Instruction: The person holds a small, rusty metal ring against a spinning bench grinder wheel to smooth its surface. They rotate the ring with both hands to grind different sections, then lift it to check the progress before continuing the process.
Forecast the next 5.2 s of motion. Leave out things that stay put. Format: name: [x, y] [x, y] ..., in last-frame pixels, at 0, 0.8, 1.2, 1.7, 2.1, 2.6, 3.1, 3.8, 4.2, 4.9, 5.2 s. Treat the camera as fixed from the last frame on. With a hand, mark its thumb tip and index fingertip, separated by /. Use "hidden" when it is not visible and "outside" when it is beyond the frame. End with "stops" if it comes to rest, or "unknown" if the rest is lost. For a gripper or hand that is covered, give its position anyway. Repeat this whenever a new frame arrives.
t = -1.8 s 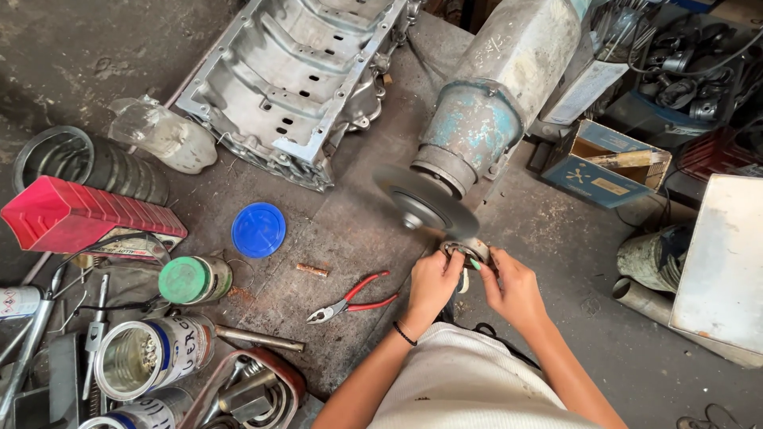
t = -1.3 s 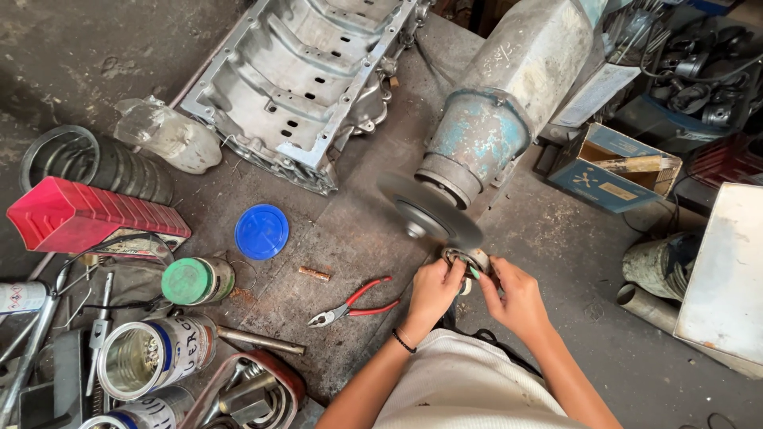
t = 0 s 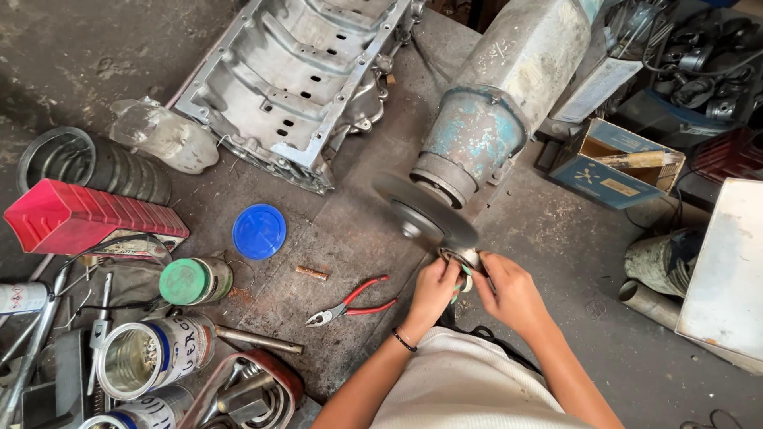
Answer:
rusty metal bearing ring: [460, 259] [462, 261] [468, 262] [466, 263] [467, 263] [468, 261] [464, 262] [464, 258] [467, 307] [482, 290] [473, 274]
left hand: [458, 259]/[462, 281] [452, 261]/[439, 276] [459, 260]/[447, 278] [459, 259]/[454, 281] [461, 260]/[459, 281] [462, 260]/[461, 279] [456, 261]/[459, 279] [459, 260]/[453, 286] [476, 294]/[479, 305] [459, 293]/[472, 302] [463, 287]/[465, 286]
right hand: [471, 273]/[479, 265] [470, 281]/[476, 271] [479, 276]/[488, 281] [475, 276]/[487, 285] [477, 277]/[489, 285] [475, 277]/[491, 285] [470, 279]/[486, 285] [473, 272]/[489, 280] [494, 326]/[487, 272] [502, 279]/[498, 282] [494, 284]/[494, 283]

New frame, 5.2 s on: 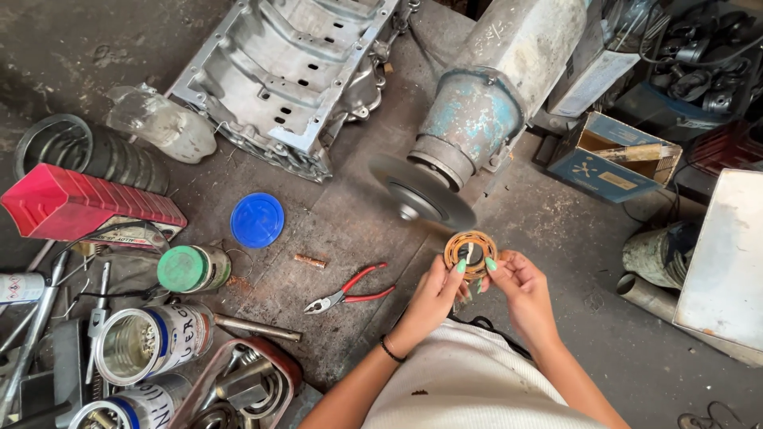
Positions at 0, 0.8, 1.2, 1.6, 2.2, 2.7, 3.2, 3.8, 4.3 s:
rusty metal bearing ring: [470, 255] [476, 252] [465, 251] [461, 249] [456, 247] [457, 244] [468, 258] [473, 257] [469, 244]
left hand: [460, 268]/[462, 268] [467, 257]/[470, 266] [457, 255]/[466, 262] [451, 253]/[463, 259] [444, 251]/[455, 263] [446, 250]/[461, 262] [446, 257]/[461, 269] [458, 267]/[472, 267] [450, 264]/[464, 265]
right hand: [491, 264]/[491, 264] [481, 276]/[478, 260] [470, 275]/[469, 255] [464, 271]/[462, 253] [454, 269]/[450, 253] [461, 264]/[458, 247] [477, 282]/[479, 236] [477, 285]/[487, 237] [458, 273]/[489, 227]

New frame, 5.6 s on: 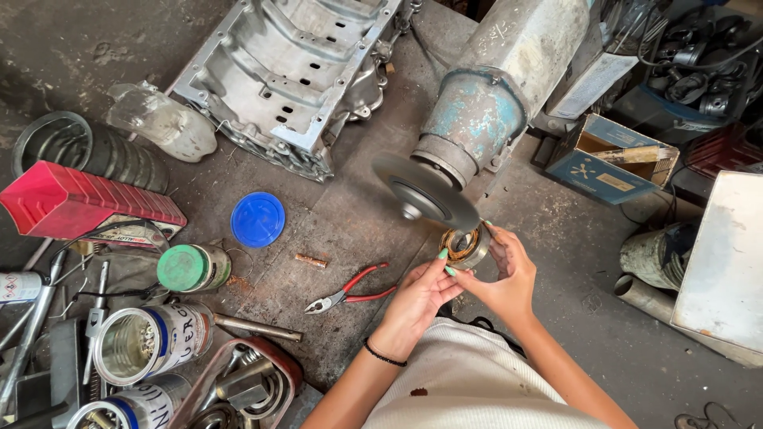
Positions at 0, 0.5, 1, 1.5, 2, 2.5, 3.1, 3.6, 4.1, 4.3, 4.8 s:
rusty metal bearing ring: [465, 244] [459, 247] [459, 248] [460, 246] [456, 245] [455, 242] [461, 258] [476, 272] [471, 253] stops
left hand: [446, 254]/[453, 265] [441, 258]/[447, 268] [440, 257]/[447, 268] [440, 258]/[448, 264] [436, 255]/[447, 262] [436, 249]/[447, 255] [445, 264]/[452, 260] [455, 263]/[462, 258] [459, 254]/[460, 243] [463, 251]/[468, 244] [459, 251]/[469, 247]
right hand: [454, 273]/[488, 233] [448, 274]/[482, 235] [449, 274]/[484, 240] [452, 272]/[484, 238] [449, 270]/[478, 235] [447, 263]/[476, 231] [487, 268]/[486, 247] [502, 274]/[486, 275] [488, 270]/[480, 258] [488, 266]/[480, 253] [480, 266]/[476, 256]

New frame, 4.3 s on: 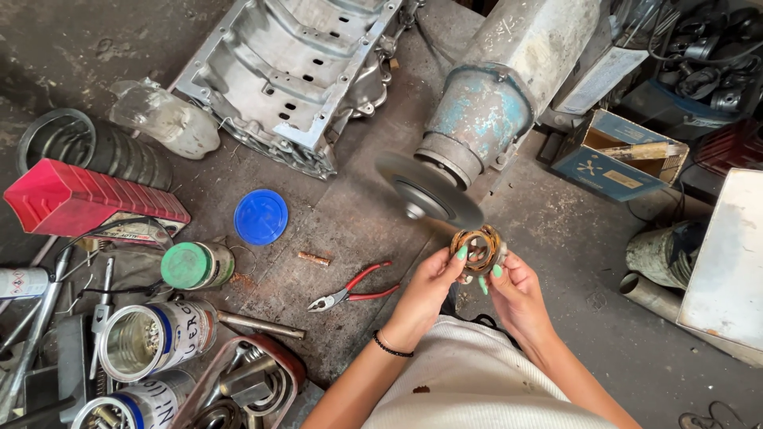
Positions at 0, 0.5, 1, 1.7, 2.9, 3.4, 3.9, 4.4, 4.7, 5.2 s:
rusty metal bearing ring: [477, 250] [472, 251] [466, 250] [461, 247] [476, 255] [471, 247] [460, 250] [471, 273] [468, 269] [477, 250]
left hand: [467, 251]/[471, 244] [463, 251]/[473, 247] [452, 251]/[467, 250] [446, 248]/[459, 253] [473, 261]/[472, 264] [462, 255]/[471, 260] [450, 262]/[455, 268] [460, 279]/[463, 262] [457, 277]/[462, 262] [464, 263]/[477, 262]
right hand: [492, 266]/[483, 253] [483, 266]/[479, 257] [475, 263]/[471, 255] [469, 250]/[467, 249] [479, 280]/[483, 264] [471, 269]/[472, 250] [462, 275]/[461, 255] [501, 269]/[475, 276] [497, 275]/[484, 281] [485, 276]/[479, 258]

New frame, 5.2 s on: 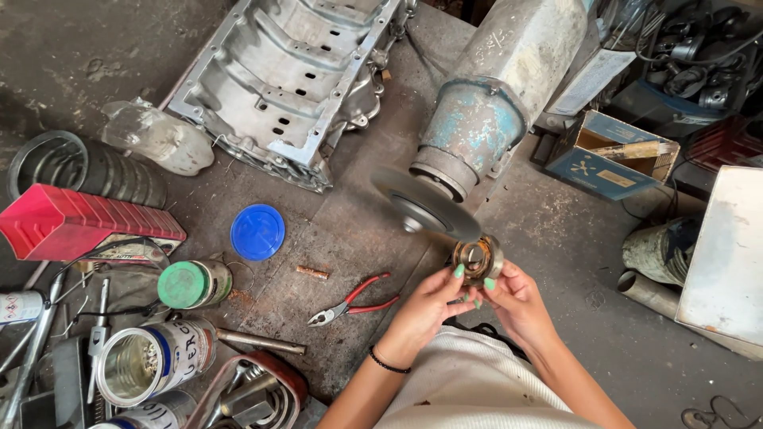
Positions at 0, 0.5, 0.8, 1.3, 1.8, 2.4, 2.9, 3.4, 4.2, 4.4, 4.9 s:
rusty metal bearing ring: [477, 259] [464, 258] [464, 256] [461, 254] [472, 275] [484, 263] [483, 250] [483, 254] [469, 254] stops
left hand: [464, 272]/[477, 270] [448, 275]/[457, 276] [448, 273]/[455, 272] [448, 264]/[457, 269] [454, 282]/[461, 265] [473, 291]/[475, 274] [472, 270]/[480, 258] [467, 274]/[474, 268] [456, 273]/[469, 266] [452, 273]/[463, 266] [448, 276]/[456, 269]
right hand: [485, 284]/[479, 266] [468, 279]/[460, 273] [467, 277]/[461, 271] [466, 271]/[460, 256] [497, 279]/[495, 289] [500, 287]/[488, 276] [505, 270]/[490, 265] [502, 277]/[491, 273] [481, 271]/[469, 265] [477, 267]/[467, 264] [473, 270]/[462, 261]

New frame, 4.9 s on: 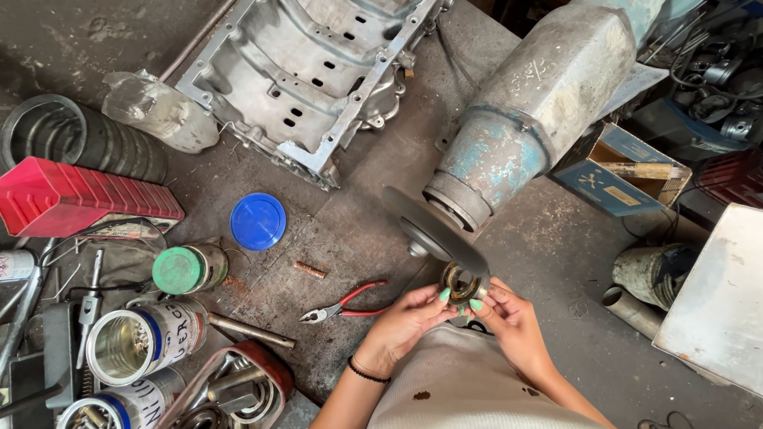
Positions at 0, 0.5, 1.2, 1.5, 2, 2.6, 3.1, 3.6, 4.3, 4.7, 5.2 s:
rusty metal bearing ring: [464, 282] [478, 290] [489, 282] [491, 274] [478, 277] [474, 296] [474, 313] [480, 311] [474, 293] [472, 289] [469, 284]
left hand: [445, 300]/[453, 292] [459, 304]/[471, 292] [471, 317]/[480, 299] [464, 303]/[478, 296] [456, 298]/[470, 296] [463, 319]/[468, 313] [470, 320]/[479, 303] [466, 313]/[484, 303] [468, 299]/[474, 304] [462, 295]/[474, 301] [458, 292]/[456, 304]
right hand: [471, 303]/[461, 292] [485, 318]/[476, 311] [502, 308]/[488, 293] [496, 303]/[488, 292] [482, 304]/[473, 296] [482, 325]/[472, 311] [499, 339]/[480, 319] [487, 343]/[474, 299] [479, 324]/[470, 291] [473, 318]/[468, 283] [465, 313]/[465, 280]

